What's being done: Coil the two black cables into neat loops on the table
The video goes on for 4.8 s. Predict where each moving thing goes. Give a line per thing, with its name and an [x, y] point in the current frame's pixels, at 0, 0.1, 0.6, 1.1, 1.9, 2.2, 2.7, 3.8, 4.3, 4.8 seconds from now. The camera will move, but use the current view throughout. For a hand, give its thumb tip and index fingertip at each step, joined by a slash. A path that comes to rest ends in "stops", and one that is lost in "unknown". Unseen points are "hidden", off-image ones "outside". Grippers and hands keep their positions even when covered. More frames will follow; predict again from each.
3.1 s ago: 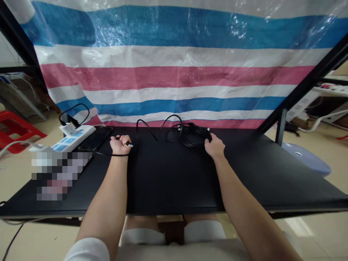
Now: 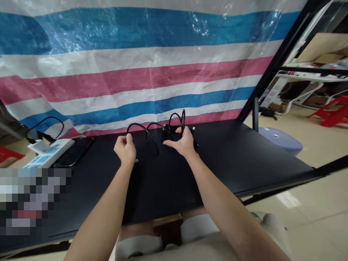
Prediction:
black cable: [158, 130] [158, 132] [168, 132] [165, 139] [144, 148] [139, 148] [128, 143] [115, 143] stops
left hand: [129, 134]/[129, 141] [130, 132]/[130, 140] [145, 135]/[144, 146] [155, 138]/[151, 135] [143, 140]/[132, 147] [130, 133]/[128, 140] [142, 155]/[142, 152] [182, 222]/[197, 186] unknown
right hand: [165, 136]/[177, 134] [167, 134]/[176, 135] [184, 125]/[178, 139] [171, 131]/[176, 141] [151, 149]/[156, 149] [150, 147]/[151, 136] [143, 141]/[142, 140] outside/[185, 238] unknown

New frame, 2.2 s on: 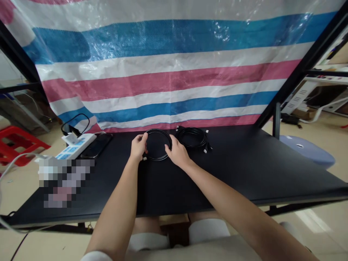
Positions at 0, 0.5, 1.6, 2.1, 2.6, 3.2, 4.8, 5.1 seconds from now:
black cable: [157, 145] [146, 140] [142, 138] stops
black cable: [192, 138] [192, 138] [192, 138] [192, 138] [192, 138] [190, 138] [167, 130] [167, 126]
left hand: [148, 131]/[145, 138] [156, 153]/[156, 150] [214, 206]/[223, 180] unknown
right hand: [164, 146]/[165, 136] [157, 140]/[156, 139] outside/[207, 228] unknown

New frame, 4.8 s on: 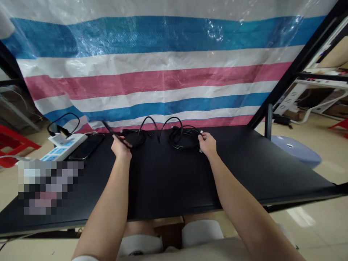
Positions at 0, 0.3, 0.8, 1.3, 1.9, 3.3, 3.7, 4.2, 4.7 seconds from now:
black cable: [160, 130] [160, 127] [163, 141] [161, 135] [168, 128] [164, 148] [162, 148] [159, 148] [139, 138]
left hand: [113, 134]/[121, 139] [120, 135]/[122, 137] [107, 142]/[106, 142] [126, 133]/[130, 136] [137, 129]/[140, 136] [161, 149]/[154, 148] [159, 147]/[148, 151] [155, 141]/[147, 148] [131, 135]/[122, 136]
right hand: [197, 137]/[198, 136] [205, 132]/[205, 130] [242, 127]/[229, 135] [182, 135]/[186, 141] [190, 129]/[194, 134] [168, 148]/[176, 151] [168, 147]/[175, 151] [162, 152]/[171, 153] [152, 139]/[156, 140]

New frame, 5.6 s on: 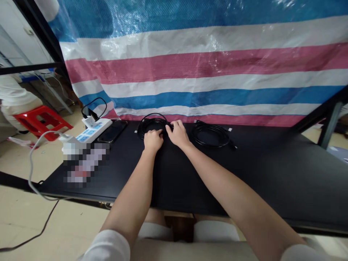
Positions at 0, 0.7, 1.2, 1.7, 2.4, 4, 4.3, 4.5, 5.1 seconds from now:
black cable: [154, 125] [178, 129] stops
black cable: [210, 136] [210, 136] [213, 134] [220, 131] [219, 129] [197, 124] [207, 121] [205, 122] [195, 119]
left hand: [162, 136]/[163, 130] [172, 137]/[174, 134] [174, 136]/[172, 131] [175, 133]/[172, 126] [175, 133]/[172, 125] [165, 118]/[166, 129] [145, 116]/[149, 120] [133, 120]/[138, 124] [153, 118]/[156, 126]
right hand: [167, 126]/[168, 125] [229, 133]/[227, 132] [224, 135]/[223, 134] [238, 126]/[236, 127] [241, 126]/[236, 125] [229, 136]/[231, 135] [247, 128]/[255, 133] [272, 123]/[262, 135] [215, 129]/[224, 127]

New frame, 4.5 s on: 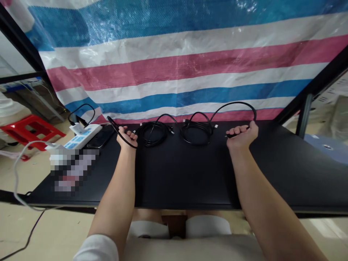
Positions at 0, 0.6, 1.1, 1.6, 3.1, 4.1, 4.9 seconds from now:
black cable: [184, 123] [176, 121] [182, 122] [187, 123] [178, 125] [175, 139] [177, 138]
left hand: [119, 124]/[124, 128] [139, 121]/[142, 129] [150, 123]/[151, 124] [146, 122]/[148, 128] [160, 127]/[163, 134] [171, 139]/[162, 140] [169, 131]/[165, 134]
right hand: [250, 118]/[242, 130] [199, 128]/[208, 126] [190, 132]/[206, 127] [217, 117]/[221, 128] [180, 141]/[187, 140] [179, 142]/[188, 145] [184, 134]/[188, 136]

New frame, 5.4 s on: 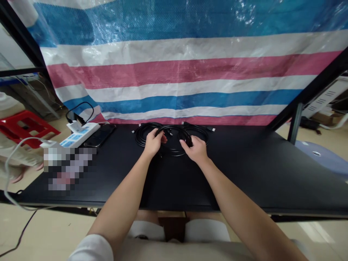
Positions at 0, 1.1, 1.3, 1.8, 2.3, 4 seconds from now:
black cable: [173, 140] [150, 129] [149, 131] stops
left hand: [165, 130]/[163, 135] [147, 138]/[136, 127] [156, 140]/[157, 133] [155, 140]/[160, 137] [158, 140]/[162, 133] [162, 131]/[165, 129]
right hand: [181, 139]/[187, 146] [160, 130]/[162, 132] [161, 130]/[161, 125] [163, 131]/[161, 132] [211, 132]/[207, 131] [230, 123]/[213, 128]

